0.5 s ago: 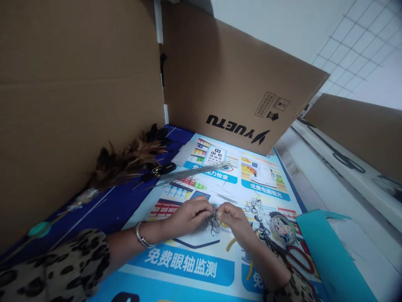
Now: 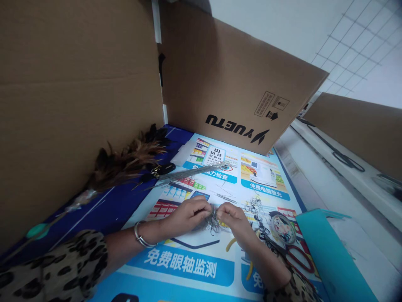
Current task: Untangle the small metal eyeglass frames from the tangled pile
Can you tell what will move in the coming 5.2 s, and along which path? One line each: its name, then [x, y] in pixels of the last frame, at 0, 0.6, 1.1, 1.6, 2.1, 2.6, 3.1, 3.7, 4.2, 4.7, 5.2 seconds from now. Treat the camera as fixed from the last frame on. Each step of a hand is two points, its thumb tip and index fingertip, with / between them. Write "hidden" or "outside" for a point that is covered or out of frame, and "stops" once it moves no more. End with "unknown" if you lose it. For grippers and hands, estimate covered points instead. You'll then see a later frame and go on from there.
tangled bunch of small metal wire frames: [214, 219] [214, 219] [213, 218] [213, 218] [211, 212] [211, 214] [212, 211] [211, 209] [210, 211] [213, 212] [215, 213]
left hand: [208, 211]/[210, 216] [210, 211]/[210, 216] [210, 210]/[208, 216] [208, 211]/[207, 216] [202, 218]/[209, 216] [201, 212]/[209, 212] [203, 215]/[207, 214] [203, 204]/[209, 204] [203, 210]/[205, 206] [205, 218]/[209, 216] [209, 221]/[211, 222]

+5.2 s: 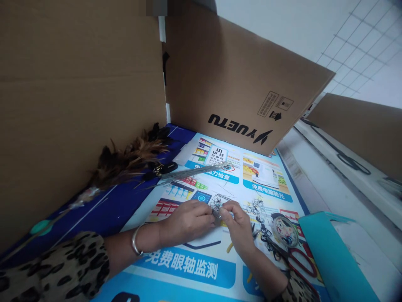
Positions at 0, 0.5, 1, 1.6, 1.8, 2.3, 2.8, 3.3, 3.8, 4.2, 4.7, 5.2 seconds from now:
tangled bunch of small metal wire frames: [217, 214] [215, 211] [212, 213] [211, 213] [212, 213] [212, 213] [212, 210] [211, 208] [210, 210] [209, 210] [211, 208] [211, 203]
yellow-handled pliers: [244, 250] [244, 250] [244, 250] [244, 250] [244, 250] [244, 250] [244, 250] [253, 250] [253, 257] [248, 245] [248, 242] [217, 237]
left hand: [211, 222]/[213, 223] [207, 204]/[209, 208] [207, 208]/[208, 213] [207, 207]/[205, 213] [208, 205]/[207, 211] [209, 208]/[203, 211] [206, 207]/[202, 210] [203, 206]/[199, 210] [202, 209]/[199, 214] [201, 208]/[198, 214] [202, 206]/[200, 212] [199, 209]/[200, 213]
right hand: [225, 210]/[223, 214] [225, 210]/[223, 214] [222, 213]/[218, 216] [221, 213]/[219, 218] [222, 213]/[220, 219] [220, 214]/[218, 216] [232, 242]/[236, 223] [247, 256]/[252, 241] [256, 262]/[244, 242] [247, 247]/[241, 230] [237, 235]/[234, 237] [217, 223]/[210, 243]

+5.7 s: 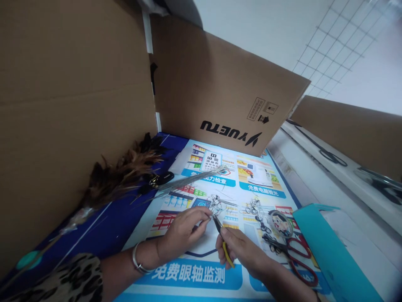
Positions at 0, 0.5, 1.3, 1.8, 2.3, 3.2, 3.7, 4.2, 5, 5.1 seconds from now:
tangled bunch of small metal wire frames: [214, 209] [216, 210] [217, 212] [217, 213] [217, 213] stops
yellow-handled pliers: [225, 240] [226, 240] [231, 235] stops
left hand: [204, 221]/[210, 222] [206, 223]/[211, 223] [207, 226]/[214, 224] [207, 226]/[214, 224] [208, 228]/[214, 226] [207, 230]/[213, 228] stops
right hand: [222, 227]/[218, 248] [224, 225]/[220, 247] [228, 229]/[228, 248] [226, 231]/[230, 244] [229, 229]/[230, 249] [228, 231]/[231, 250] [228, 232]/[233, 253] stops

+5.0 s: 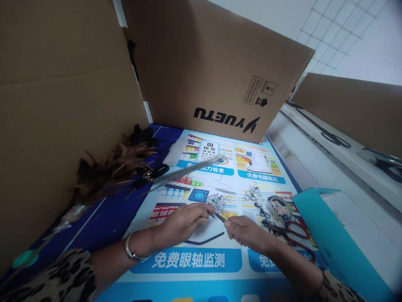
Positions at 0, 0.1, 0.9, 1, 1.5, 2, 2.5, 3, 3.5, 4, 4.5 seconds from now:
tangled bunch of small metal wire frames: [214, 206] [214, 206] [214, 206] [214, 206] [215, 207] [216, 209] [216, 211] [217, 206] [218, 210] [221, 216] [217, 213]
yellow-handled pliers: [231, 226] [230, 226] [231, 227] [231, 227] [231, 227] [233, 228] [233, 229] [256, 227] [265, 222] stops
left hand: [205, 219]/[210, 220] [205, 219]/[209, 220] [205, 220]/[212, 219] [205, 220]/[212, 219] [204, 221]/[210, 220] [204, 223]/[210, 223] [205, 224]/[211, 225] [206, 206]/[206, 211] [206, 212]/[206, 216] [203, 238]/[214, 238] [201, 228]/[208, 227]
right hand: [227, 220]/[233, 239] [227, 220]/[233, 239] [226, 222]/[233, 240] [227, 221]/[233, 239] [226, 222]/[234, 237] [227, 225]/[236, 237] [227, 228]/[234, 240] [249, 223]/[248, 216] [221, 222]/[223, 202] [225, 221]/[218, 218] [225, 224]/[223, 221]

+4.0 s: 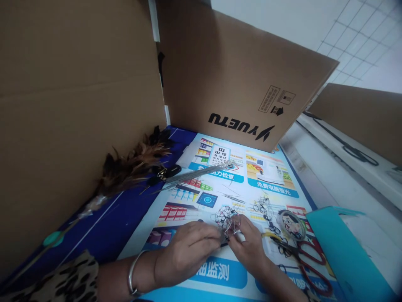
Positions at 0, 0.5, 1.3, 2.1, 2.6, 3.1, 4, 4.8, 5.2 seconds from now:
tangled bunch of small metal wire frames: [230, 225] [226, 222] [219, 213] [222, 212] [223, 213] [222, 212] [223, 212] [222, 215] [220, 213]
left hand: [211, 246]/[222, 248] [209, 235]/[217, 235] [208, 201]/[209, 207] [213, 209]/[213, 210] [210, 208]/[209, 213] [210, 206]/[210, 211] [211, 205]/[209, 214] [211, 204]/[209, 212] [210, 203]/[209, 208]
right hand: [233, 231]/[227, 226] [233, 234]/[231, 231] [230, 222]/[230, 221] [233, 223]/[232, 223] [239, 213]/[236, 216] [237, 208]/[234, 205] [242, 207]/[243, 215] [240, 207]/[237, 216] [239, 209]/[236, 216]

